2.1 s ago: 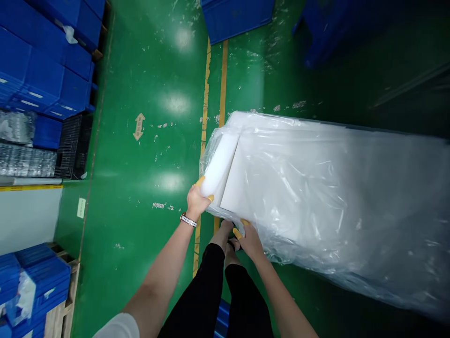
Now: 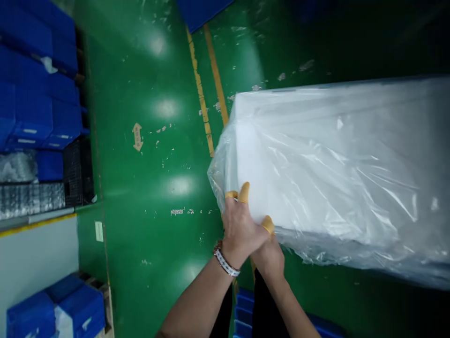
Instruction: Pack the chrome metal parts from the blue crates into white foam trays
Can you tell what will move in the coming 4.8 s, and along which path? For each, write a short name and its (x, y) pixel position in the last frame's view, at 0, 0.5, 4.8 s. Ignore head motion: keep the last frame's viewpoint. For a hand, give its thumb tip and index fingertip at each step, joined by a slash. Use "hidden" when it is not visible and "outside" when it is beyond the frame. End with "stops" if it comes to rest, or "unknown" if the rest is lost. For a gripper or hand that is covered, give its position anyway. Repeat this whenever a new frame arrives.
large clear plastic bag of foam trays: (334, 174) (270, 176) (276, 182)
stack of white foam trays: (250, 164) (240, 166) (225, 178)
left hand: (264, 217)/(244, 182) (251, 216)/(238, 191) (205, 199)/(207, 199)
right hand: (249, 237)/(255, 226) (245, 215)/(271, 200) (214, 206)/(213, 204)

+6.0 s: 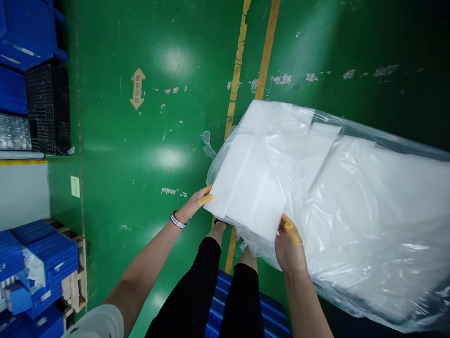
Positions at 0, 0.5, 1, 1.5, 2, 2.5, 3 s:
large clear plastic bag of foam trays: (345, 216) (345, 216) (345, 216) (345, 216) (345, 216) (345, 216) (349, 206)
stack of white foam trays: (257, 174) (261, 190) (292, 180) (305, 175) (320, 175) (331, 167) (333, 164)
left hand: (214, 196)/(219, 189) (222, 220)/(223, 204) (243, 207)/(232, 183) unknown
right hand: (281, 220)/(272, 212) (277, 246)/(286, 228) (308, 243)/(323, 222) (322, 210)/(320, 200) (296, 169)/(319, 141) (324, 139)/(359, 107) (342, 139)/(375, 109)

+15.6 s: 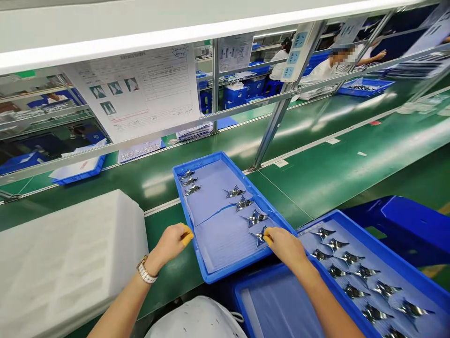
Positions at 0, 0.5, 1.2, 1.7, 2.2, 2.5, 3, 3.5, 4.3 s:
curved chrome metal part: (261, 237) (258, 238) (254, 239) (256, 236) (261, 221) (193, 223) (93, 284) (104, 283) (93, 291)
curved chrome metal part: (255, 218) (255, 218) (248, 215) (216, 213) (168, 225) (91, 245) outside (41, 287) (37, 296)
left hand: (189, 233)/(191, 239) (248, 229)/(245, 230) (235, 221)/(234, 227) (208, 227)/(205, 233) (154, 243)/(157, 247) (80, 269)/(87, 271) outside (30, 313)/(33, 318) (30, 317)/(29, 325)

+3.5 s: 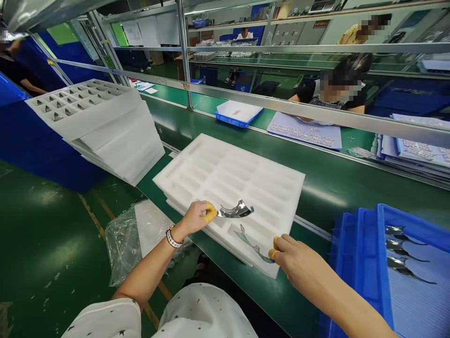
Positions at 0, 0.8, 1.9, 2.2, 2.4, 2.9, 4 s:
curved chrome metal part: (236, 210) (236, 217) (254, 226) (251, 226) (252, 227) (262, 231) (294, 250)
left hand: (213, 213)/(213, 218) (213, 215)/(211, 220) (233, 205)/(238, 205) (232, 206)/(238, 207) (238, 213)/(240, 210) (244, 216)/(242, 218) outside
right hand: (294, 261)/(280, 268) (282, 257)/(271, 257) (271, 238)/(270, 245) (265, 236)/(267, 244) (273, 237)/(270, 246) (274, 236)/(274, 245) outside

